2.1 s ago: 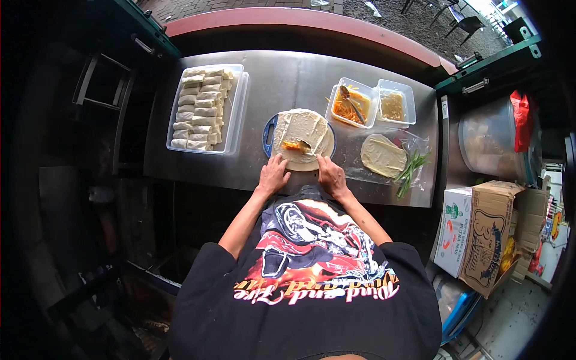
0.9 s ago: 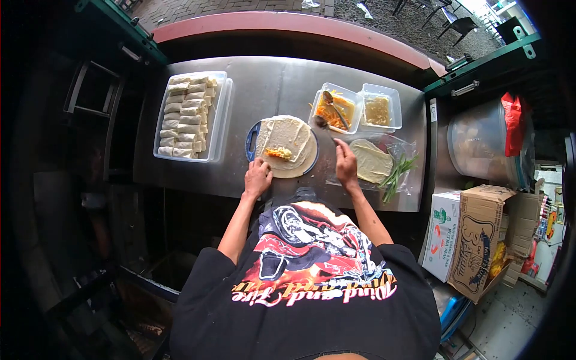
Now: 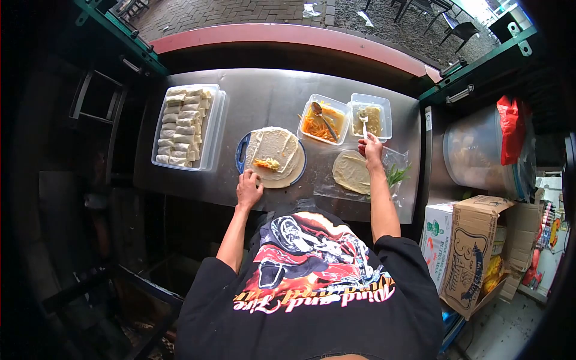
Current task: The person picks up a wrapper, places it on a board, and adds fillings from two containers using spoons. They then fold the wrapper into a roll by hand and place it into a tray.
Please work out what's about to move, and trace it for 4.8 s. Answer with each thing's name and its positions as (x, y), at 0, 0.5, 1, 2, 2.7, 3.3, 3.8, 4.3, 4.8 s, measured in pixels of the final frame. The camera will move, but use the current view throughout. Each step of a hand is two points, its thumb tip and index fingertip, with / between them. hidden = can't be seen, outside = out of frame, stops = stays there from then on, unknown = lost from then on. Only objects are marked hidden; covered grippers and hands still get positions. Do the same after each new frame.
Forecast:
left hand: (262, 185)/(258, 179) (251, 181)/(251, 174) (251, 174)/(251, 172) (255, 150)/(255, 148) (242, 151)/(240, 147) (247, 154)/(247, 151) (252, 148)/(246, 145) (268, 153)/(266, 148) (264, 163)/(269, 156)
right hand: (364, 138)/(367, 132) (311, 165)/(314, 158) (277, 179)/(277, 175) (281, 155)/(282, 155) (279, 151)/(280, 144) (269, 162)/(269, 154) (292, 161)/(293, 166) (291, 159)/(292, 163) (284, 153)/(287, 153)

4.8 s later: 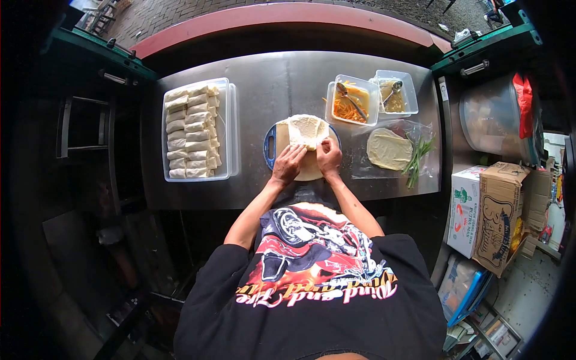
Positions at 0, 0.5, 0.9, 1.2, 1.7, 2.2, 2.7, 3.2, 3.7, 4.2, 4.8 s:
filled spring roll wrapper: (307, 132) (302, 133) (302, 133) (302, 132) (303, 128) (303, 128) (302, 143) (302, 139) (299, 132) (299, 139) (314, 173)
left hand: (300, 157)/(305, 149) (299, 160)/(303, 152) (291, 154)/(295, 142) (295, 149)/(298, 140) (294, 135)/(295, 129) (293, 139)/(294, 130) (293, 149)/(292, 142) (292, 147)/(292, 138) (291, 134)/(284, 134) (294, 138)/(300, 139) (320, 173)/(322, 173)
right hand: (319, 142)/(322, 142) (307, 153)/(307, 147) (311, 152)/(305, 142) (310, 149)/(305, 139) (311, 133)/(313, 127) (315, 140)/(312, 131) (313, 150)/(314, 143) (312, 146)/(313, 136) (310, 138)/(307, 130) (305, 144)/(306, 137) (320, 163)/(320, 152)

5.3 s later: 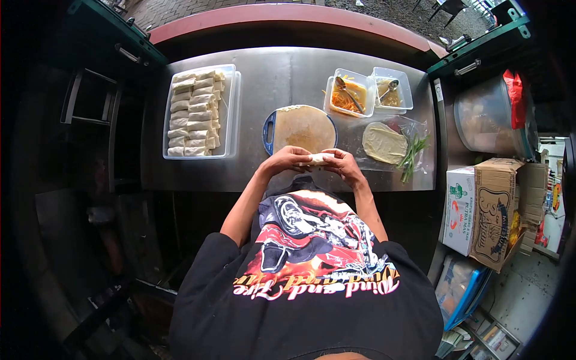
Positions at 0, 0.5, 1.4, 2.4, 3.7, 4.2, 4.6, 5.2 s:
filled spring roll wrapper: (318, 159) (321, 170) (329, 182) (304, 165) (187, 113) (184, 95) stops
left hand: (311, 157)/(313, 158) (313, 165)/(313, 163) (322, 186)/(321, 180) (296, 168)/(298, 163) (169, 114)/(174, 111) (166, 94)/(168, 94) (165, 95)/(168, 93) (181, 110)/(175, 94)
right hand: (325, 156)/(322, 153) (330, 172)/(326, 167) (338, 189)/(331, 181) (316, 164)/(310, 163) (182, 108)/(185, 106) (182, 92)/(185, 88) (183, 92)/(187, 89) (191, 92)/(195, 90)

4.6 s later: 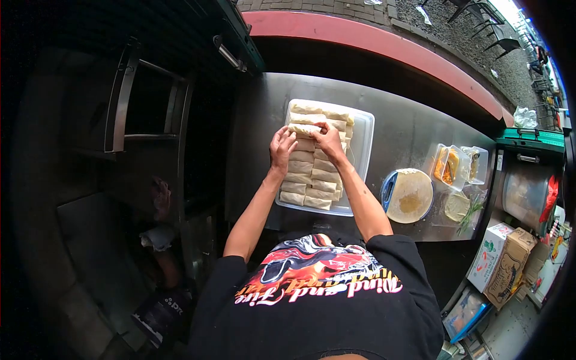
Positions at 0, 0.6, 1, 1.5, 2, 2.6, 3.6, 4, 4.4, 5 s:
left hand: (293, 135)/(288, 127) (313, 159)/(306, 136) (305, 191)/(302, 179) (322, 227)/(324, 218) (338, 230)/(338, 223) (361, 249)/(362, 239) (358, 242)/(355, 237) (366, 232)/(358, 231) (389, 234)/(373, 222) (400, 236)/(398, 224)
right hand: (310, 132)/(313, 126) (326, 139)/(328, 135) (347, 184)/(347, 181) (360, 213)/(360, 210) (391, 224)/(391, 220) (408, 240)/(417, 226) (406, 244)/(408, 237) (417, 245)/(416, 237) (450, 226)/(453, 219) (457, 218)/(456, 216)

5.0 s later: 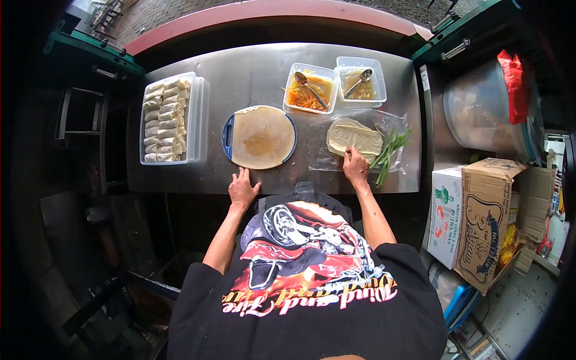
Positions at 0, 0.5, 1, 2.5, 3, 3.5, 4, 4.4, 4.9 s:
thin plain wrapper sheet: (355, 139) (355, 138) (355, 138) (315, 173) (300, 180) (281, 182) (266, 180) (240, 176) (236, 168)
left hand: (258, 185)/(246, 169) (258, 184)/(246, 169) (258, 183)/(246, 168) (302, 179)/(295, 154) (290, 185)/(294, 180) (263, 181)/(268, 180) (243, 200)/(254, 183) (221, 184)/(228, 175) (216, 181)/(224, 173)
right hand: (347, 153)/(348, 151) (350, 148)/(351, 147) (353, 144)/(354, 143) (317, 166)/(315, 159) (310, 185)/(307, 172) (293, 178)/(291, 177) (268, 164)/(267, 170) (234, 181)/(234, 169) (234, 163)/(236, 164)

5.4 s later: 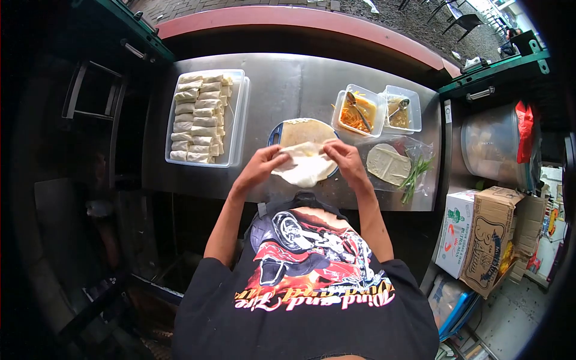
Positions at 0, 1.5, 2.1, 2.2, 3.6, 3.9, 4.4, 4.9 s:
thin plain wrapper sheet: (304, 164) (307, 149) stops
left hand: (288, 157)/(292, 157) (283, 186)/(291, 175) (285, 183)/(290, 176) (285, 183)/(290, 176) (292, 174)/(291, 174) (294, 173)/(292, 172) (333, 156)/(331, 146) (352, 145)/(358, 124)
right hand: (326, 148)/(321, 151) (329, 181)/(328, 174) (331, 179)/(329, 175) (331, 179)/(329, 174) (333, 182)/(331, 178) (347, 177)/(343, 173) (379, 119)/(377, 115) (365, 111)/(363, 112)

